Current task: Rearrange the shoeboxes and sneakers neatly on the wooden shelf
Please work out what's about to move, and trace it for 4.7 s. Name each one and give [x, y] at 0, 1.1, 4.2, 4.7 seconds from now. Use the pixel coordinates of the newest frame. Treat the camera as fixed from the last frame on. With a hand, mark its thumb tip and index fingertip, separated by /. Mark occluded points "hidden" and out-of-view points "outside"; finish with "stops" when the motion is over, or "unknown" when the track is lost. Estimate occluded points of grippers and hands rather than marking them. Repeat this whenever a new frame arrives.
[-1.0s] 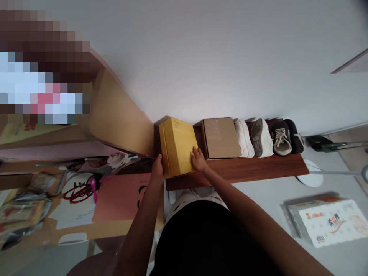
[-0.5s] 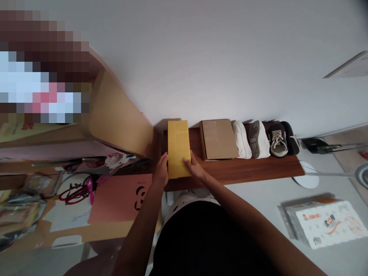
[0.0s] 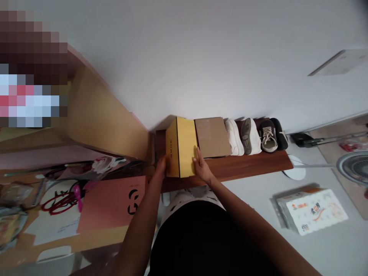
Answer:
yellow shoebox: [181, 147] [175, 146] stops
left hand: [167, 155]/[170, 157] [166, 156]/[163, 154] [210, 154]/[201, 148] [203, 153]/[198, 152]
right hand: [193, 159]/[197, 148] [186, 155]/[188, 152] [220, 152]/[213, 148] [233, 152]/[230, 142]

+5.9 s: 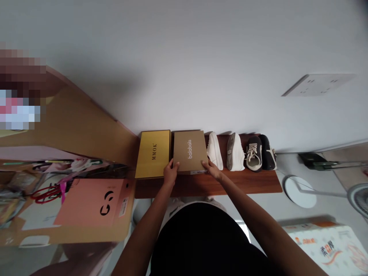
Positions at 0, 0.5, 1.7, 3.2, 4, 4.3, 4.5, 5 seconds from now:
white sneaker: [235, 152] [235, 152] [238, 151] [234, 146] [229, 147] [229, 147] [229, 150] [229, 150]
left hand: [178, 162]/[174, 158] [179, 161]/[174, 156] [218, 169]/[211, 160] [225, 164]/[225, 163] [223, 162]/[223, 162] [220, 162]/[220, 161] [231, 163]/[229, 158] [256, 171]/[253, 167]

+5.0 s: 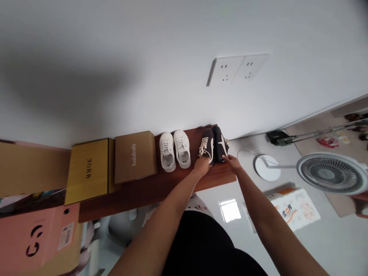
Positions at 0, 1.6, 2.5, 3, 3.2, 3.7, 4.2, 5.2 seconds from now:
yellow shoebox: [89, 170] [89, 170] [89, 170] [87, 174] [89, 173] [97, 170] stops
brown shoebox: [135, 156] [135, 156] [135, 156] [141, 161] [143, 157] stops
white sneaker: [182, 149] [182, 149] [182, 149] [182, 149] [182, 149] [182, 149] [182, 147] [190, 156]
left hand: [210, 167]/[208, 163] [209, 159]/[209, 156] [137, 196]/[137, 205] [76, 198]/[79, 194] [91, 206]/[89, 202] [109, 210]/[115, 197] [172, 166]/[174, 162] [173, 160]/[166, 154]
right hand: [222, 156]/[224, 159] [215, 155]/[216, 155] [171, 192]/[174, 190] [146, 175]/[150, 173] [132, 189]/[146, 181] [140, 192]/[140, 189] [179, 166]/[180, 161] [194, 168]/[193, 167]

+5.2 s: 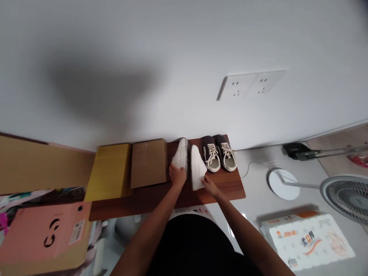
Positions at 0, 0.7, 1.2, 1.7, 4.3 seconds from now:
yellow shoebox: [109, 172] [109, 172] [109, 172] [109, 172] [102, 179]
dark sneaker with cream laces: [226, 153] [231, 148] [233, 149] [229, 153] [229, 153]
left hand: [180, 169]/[174, 162] [221, 161]/[218, 159] [214, 155]/[213, 154] [199, 180]/[200, 174] unknown
right hand: [201, 179]/[200, 177] [235, 157]/[233, 160] [241, 157]/[236, 157] [235, 170]/[237, 168] [111, 188]/[121, 184]

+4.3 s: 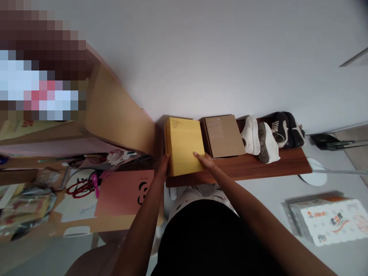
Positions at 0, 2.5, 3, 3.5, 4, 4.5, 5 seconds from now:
right hand: [195, 154]/[195, 153] [196, 156]/[197, 151] [231, 148]/[230, 143] [236, 137]/[234, 135] [236, 143]/[232, 142] [233, 148]/[220, 151] [243, 152]/[238, 143]

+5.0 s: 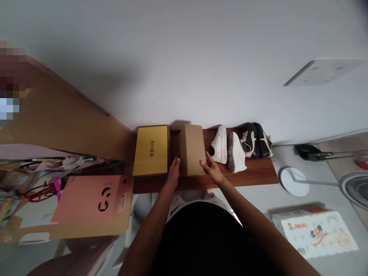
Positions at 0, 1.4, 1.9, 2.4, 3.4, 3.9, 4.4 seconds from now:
white sneaker: [236, 153] [236, 153] [236, 153] [234, 151] [232, 146] [227, 143] [226, 143]
left hand: [180, 159]/[178, 157] [179, 157]/[175, 152] [184, 156]/[177, 149] [220, 162]/[214, 155] [223, 162]/[222, 158] [221, 158]/[221, 157] [217, 158]/[218, 157]
right hand: [202, 162]/[204, 152] [204, 155]/[201, 153] [216, 157]/[215, 154] [238, 169]/[239, 166] [230, 165]/[231, 162] [229, 159]/[227, 159] [225, 159]/[224, 158]

